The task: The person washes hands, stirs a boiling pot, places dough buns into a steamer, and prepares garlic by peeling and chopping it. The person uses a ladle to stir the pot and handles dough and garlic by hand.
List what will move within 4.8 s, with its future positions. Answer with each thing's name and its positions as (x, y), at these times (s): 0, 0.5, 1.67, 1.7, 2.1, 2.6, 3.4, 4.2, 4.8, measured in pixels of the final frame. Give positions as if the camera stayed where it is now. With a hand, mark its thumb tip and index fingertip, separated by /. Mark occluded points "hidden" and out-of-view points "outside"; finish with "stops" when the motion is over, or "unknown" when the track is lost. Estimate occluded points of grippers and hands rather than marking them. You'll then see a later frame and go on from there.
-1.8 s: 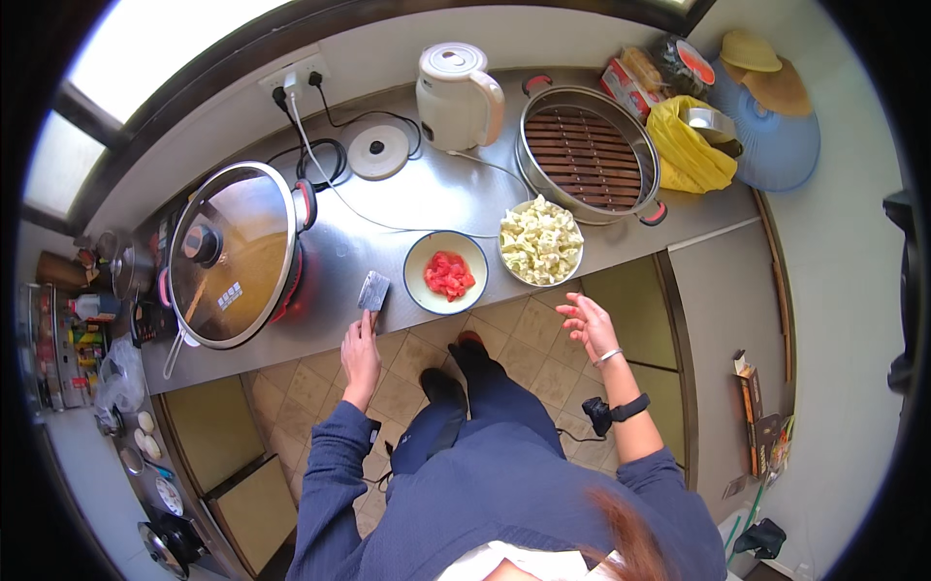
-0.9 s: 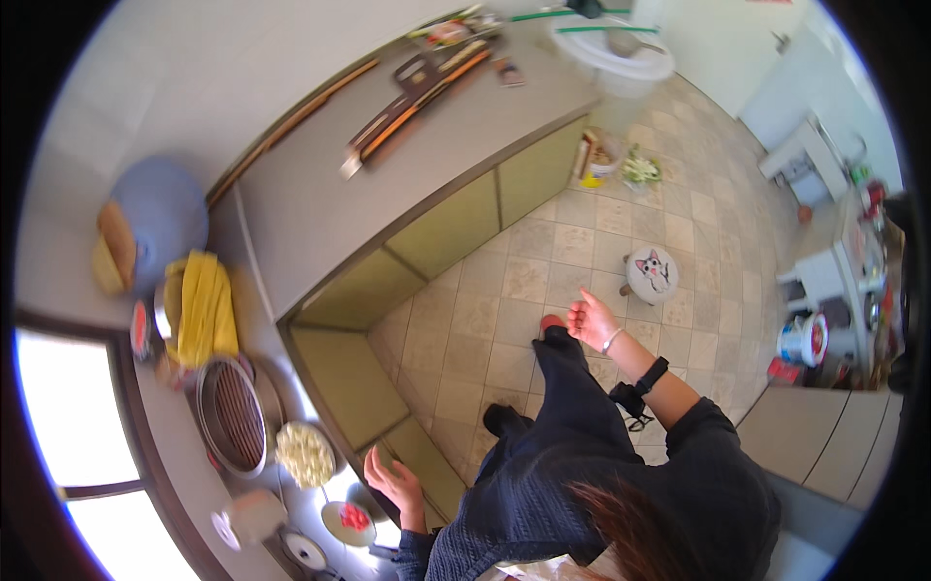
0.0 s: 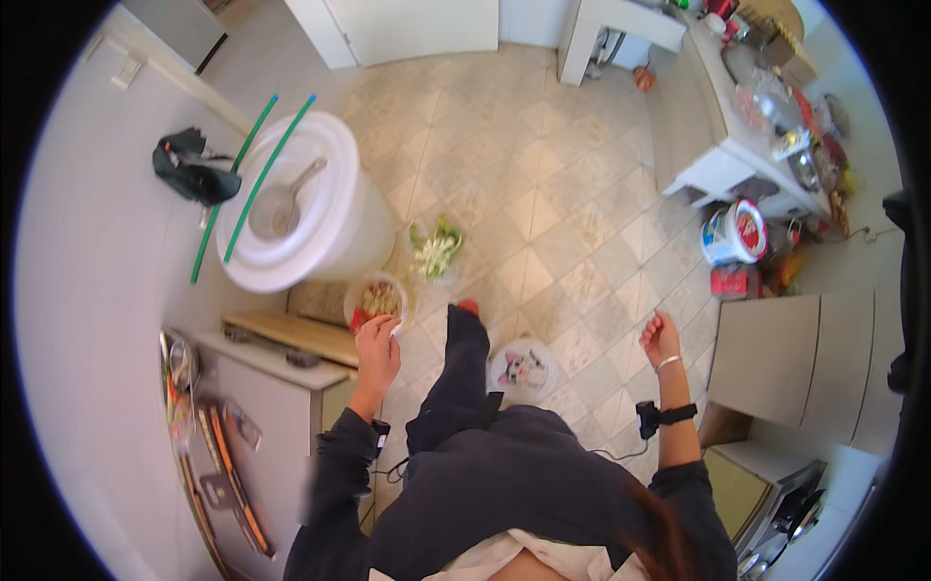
left hand: (391, 338)/(395, 321) (511, 80)/(515, 78) outside outside outside (640, 2)/(636, 7) outside outside (639, 12)/(636, 14)
right hand: (654, 309)/(657, 326) (698, 160)/(698, 172) outside/(658, 2) outside/(660, 1) outside outside outside outside (667, 9)/(661, 9)

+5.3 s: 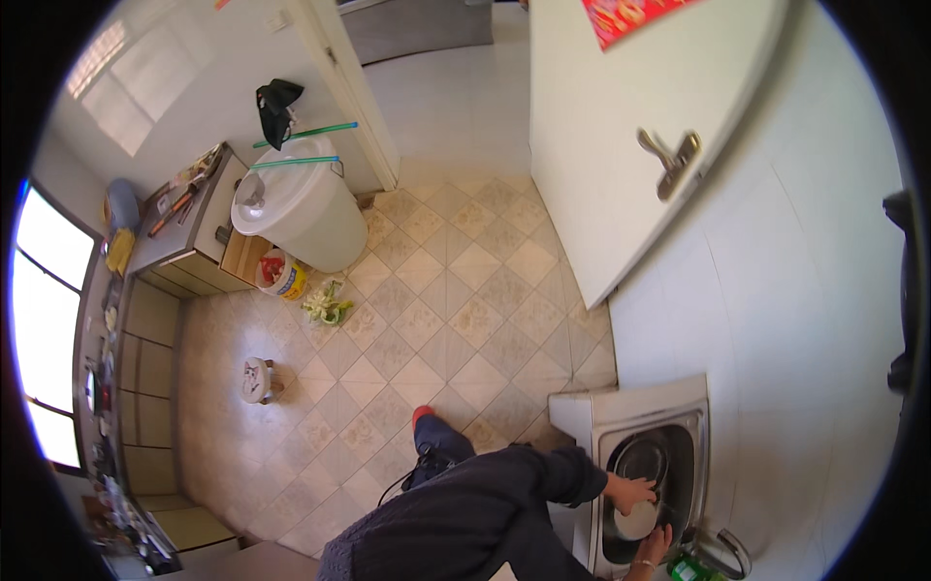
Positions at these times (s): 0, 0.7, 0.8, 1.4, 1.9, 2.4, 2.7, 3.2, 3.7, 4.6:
smartphone with lit screen: hidden (186, 228) (186, 228) (186, 228) (186, 228) (186, 228) (198, 225) (176, 244) (156, 264) (100, 408)
left hand: (629, 508)/(652, 501) (341, 386)/(346, 367) (316, 385)/(317, 367) (220, 394)/(216, 386) (181, 389)/(177, 385) (156, 370)/(155, 366) (146, 352)/(145, 351) (143, 371)/(145, 371) (134, 383)/(136, 386) (108, 405)/(111, 409)
right hand: (659, 529)/(667, 524) (414, 342)/(419, 335) (376, 328)/(380, 320) (258, 295)/(263, 283) (200, 266)/(210, 269) (189, 246)/(200, 244) (196, 230)/(205, 236) (185, 239)/(194, 241) (156, 257)/(165, 262) (108, 401)/(102, 403)

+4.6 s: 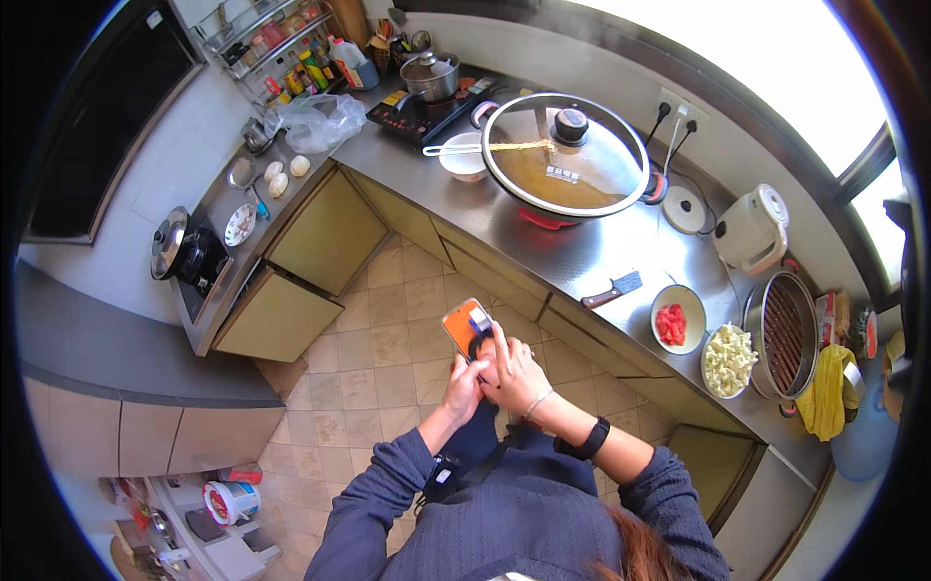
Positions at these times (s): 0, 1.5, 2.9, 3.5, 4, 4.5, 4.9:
smartphone with lit screen: (468, 328) (427, 178) (426, 163) stops
large glass pot lid: (564, 151) (564, 151) (668, 171) (672, 168) (678, 172) (667, 162) (668, 159)
long metal ladle: (486, 147) (486, 147) (495, 125) (500, 159) (515, 123) (502, 142) (509, 136)
left hand: (483, 361)/(479, 344) (412, 195)/(415, 188) (458, 157)/(470, 148) (466, 172)/(471, 180) (483, 157)/(490, 152) (511, 149)/(511, 152) (514, 136)/(521, 144)
right hand: (485, 384)/(498, 325) (583, 175)/(611, 166) (678, 161)/(668, 157) (680, 166)/(671, 159) (683, 163)/(674, 155) (685, 152)/(673, 145) (685, 151)/(678, 148)

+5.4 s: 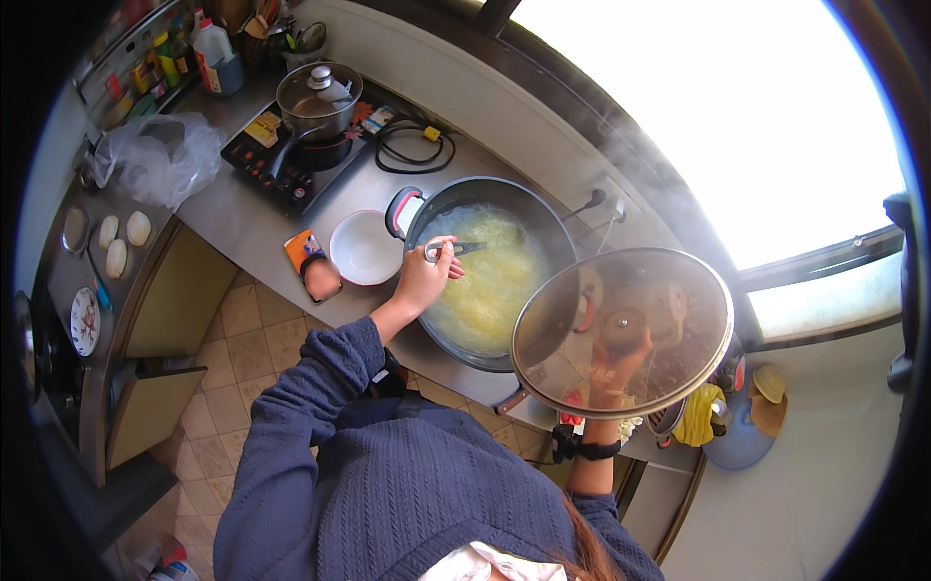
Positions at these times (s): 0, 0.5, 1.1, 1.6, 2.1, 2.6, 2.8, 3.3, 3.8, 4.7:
large glass pot lid: (623, 331) (631, 356) (620, 341) (621, 343) (626, 357) (619, 355) stops
long metal ladle: (465, 247) (463, 289) (410, 274) (445, 248) (473, 266) (461, 253) (442, 247) (421, 269) (432, 296) (470, 236)
left hand: (451, 244)/(457, 242) (452, 272)/(459, 278) (411, 254)/(415, 259) (442, 244)/(448, 241) (446, 249)/(459, 253) (434, 299)/(445, 275) (424, 298)/(435, 273) (417, 292)/(421, 275) (400, 281)/(414, 286) (450, 277)/(466, 250)
right hand: (648, 328)/(629, 313) (655, 369)/(637, 355) (652, 345)/(633, 333) (651, 355)/(633, 343) (649, 359)/(630, 347) (616, 360)/(633, 346) (638, 353)/(627, 341) (638, 343)/(625, 328) stops

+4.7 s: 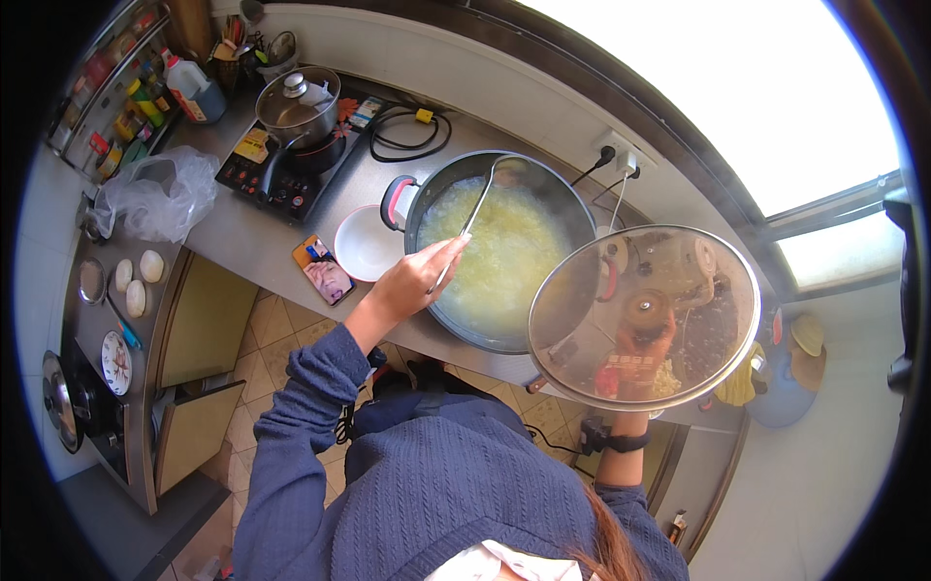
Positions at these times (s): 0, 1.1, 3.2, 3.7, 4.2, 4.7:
long metal ladle: (474, 215) (472, 296) (466, 248) (462, 225) (495, 251) (474, 283)
left hand: (453, 263)/(464, 233) (437, 288)/(453, 290) (423, 270)/(444, 253) (447, 263)/(455, 239) (484, 256)/(491, 246) (458, 266)/(467, 275)
right hand: (670, 312)/(652, 301) (679, 318)/(659, 309) (667, 318)/(651, 310) (668, 317)/(651, 310) (675, 327)/(657, 317) (681, 328)/(659, 319)

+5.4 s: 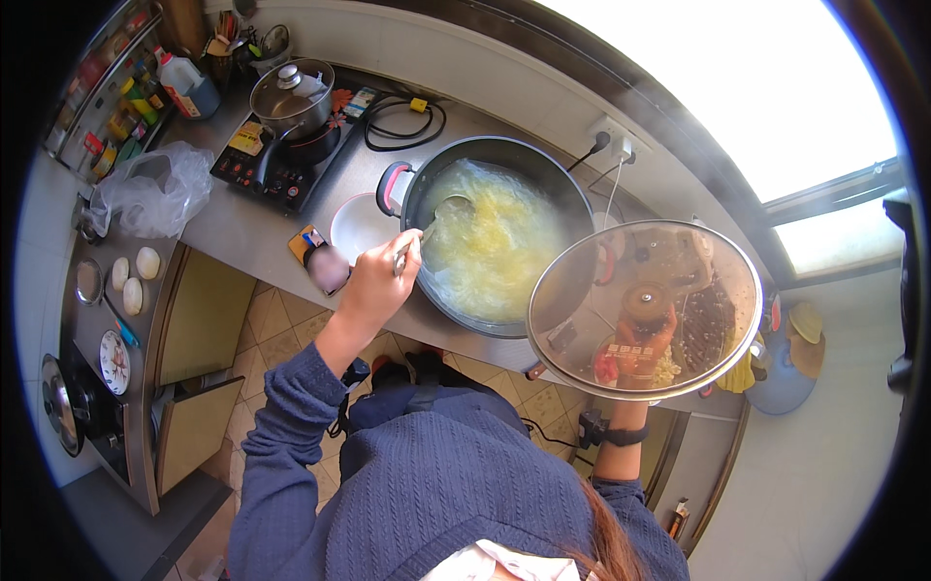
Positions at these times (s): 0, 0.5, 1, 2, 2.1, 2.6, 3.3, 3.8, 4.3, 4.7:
long metal ladle: (429, 229) (436, 257) (459, 235) (414, 254) (412, 254) (437, 251) (460, 207) (480, 221) (471, 272) (452, 259)
left hand: (416, 246)/(418, 234) (403, 242)/(418, 246) (398, 251)/(417, 240) (408, 272)/(411, 258) (397, 261)/(403, 254) (390, 254)/(407, 254) (447, 259)/(456, 237) (485, 215)/(491, 214) (458, 248)/(469, 262) (453, 285)/(455, 267)
right hand: (672, 305)/(653, 295) (669, 305)/(650, 296) (667, 306)/(649, 298) (670, 310)/(651, 302) (671, 309)/(651, 301) (668, 308)/(648, 300) (665, 318)/(646, 309) (665, 330)/(647, 322) (661, 318)/(642, 309) (661, 315)/(641, 307)

